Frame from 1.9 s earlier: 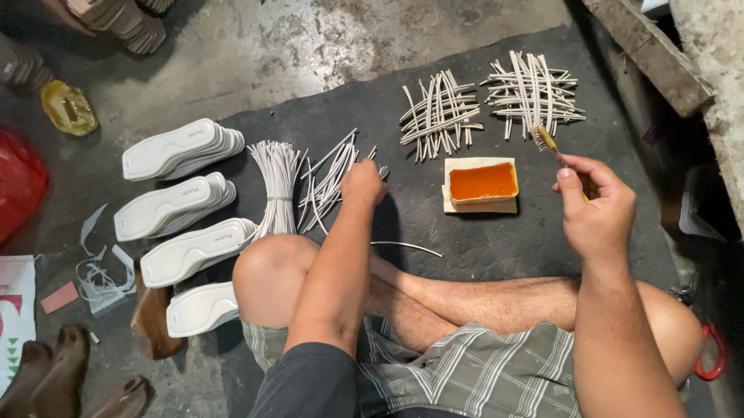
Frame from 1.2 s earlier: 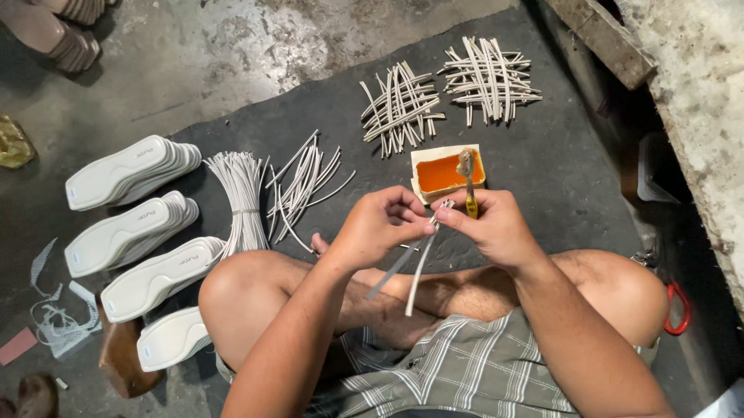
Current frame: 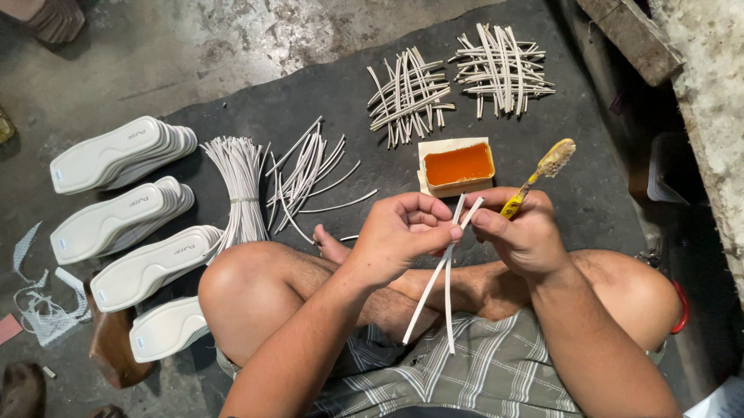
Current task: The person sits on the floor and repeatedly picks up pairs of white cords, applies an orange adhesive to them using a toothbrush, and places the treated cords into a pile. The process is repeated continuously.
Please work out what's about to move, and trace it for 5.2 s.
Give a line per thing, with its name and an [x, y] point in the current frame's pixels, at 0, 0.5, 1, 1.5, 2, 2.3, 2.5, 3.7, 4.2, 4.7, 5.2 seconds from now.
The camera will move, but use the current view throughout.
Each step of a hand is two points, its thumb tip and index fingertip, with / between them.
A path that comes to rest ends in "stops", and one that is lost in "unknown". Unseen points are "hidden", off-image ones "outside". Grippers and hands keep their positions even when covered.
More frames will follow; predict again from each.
yellow toothbrush: [524, 189] [525, 191] [520, 194] [510, 193] [515, 192] [537, 200] [538, 200] [529, 184] [531, 185] [533, 184] [521, 202]
pair of white cords: [444, 267] [448, 271] [447, 261] [450, 260] [452, 264] [468, 278] [468, 279] [465, 266] [461, 268] [461, 256] [463, 218]
left hand: [453, 231]/[449, 218] [453, 233]/[451, 221] [452, 230]/[451, 218] [453, 227]/[449, 217] [458, 234]/[455, 220] [461, 248]/[464, 232] [457, 246]/[465, 232] [456, 235]/[466, 228] [453, 235]/[458, 227] [458, 235]/[457, 223] [458, 229]/[450, 217]
right hand: [480, 215]/[472, 200] [481, 218]/[471, 206] [474, 217]/[466, 204] [470, 215]/[464, 208] [475, 219]/[466, 212] [488, 233]/[481, 223] [490, 235]/[482, 225] [504, 221]/[486, 222] [500, 221]/[484, 219] [499, 217]/[483, 215] [478, 218]/[472, 210]

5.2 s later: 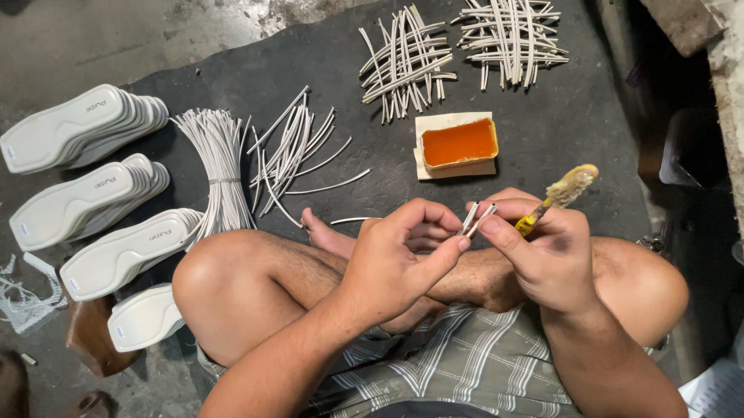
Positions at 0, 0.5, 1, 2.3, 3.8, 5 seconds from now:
yellow toothbrush: [541, 210] [546, 219] [508, 191] [491, 183] [475, 192] [540, 148]
pair of white cords: [470, 228] [434, 302] [425, 260] [410, 231] [396, 208] hidden
left hand: [463, 243]/[455, 226] [459, 265]/[468, 259] [447, 231]/[444, 213] [433, 184]/[434, 179] [438, 214]/[444, 206] [413, 119]/[415, 117]
right hand: [487, 226]/[481, 217] [495, 257]/[481, 240] [471, 210]/[470, 199] [500, 191]/[498, 177] [462, 209]/[463, 207] [539, 155]/[544, 144]

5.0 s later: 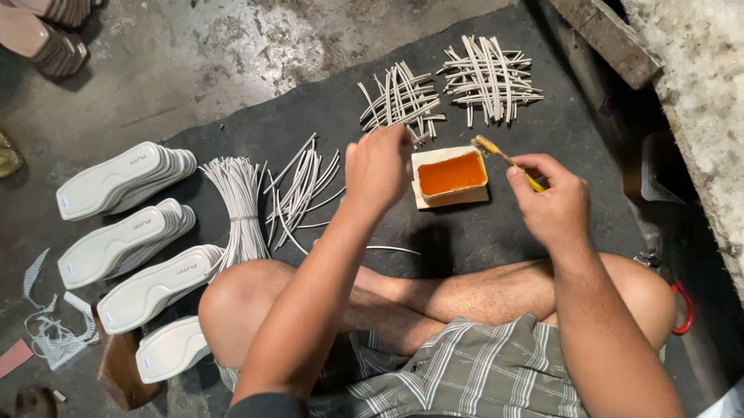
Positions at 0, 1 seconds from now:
left hand: [406, 149]/[409, 147] [336, 186]/[332, 178]

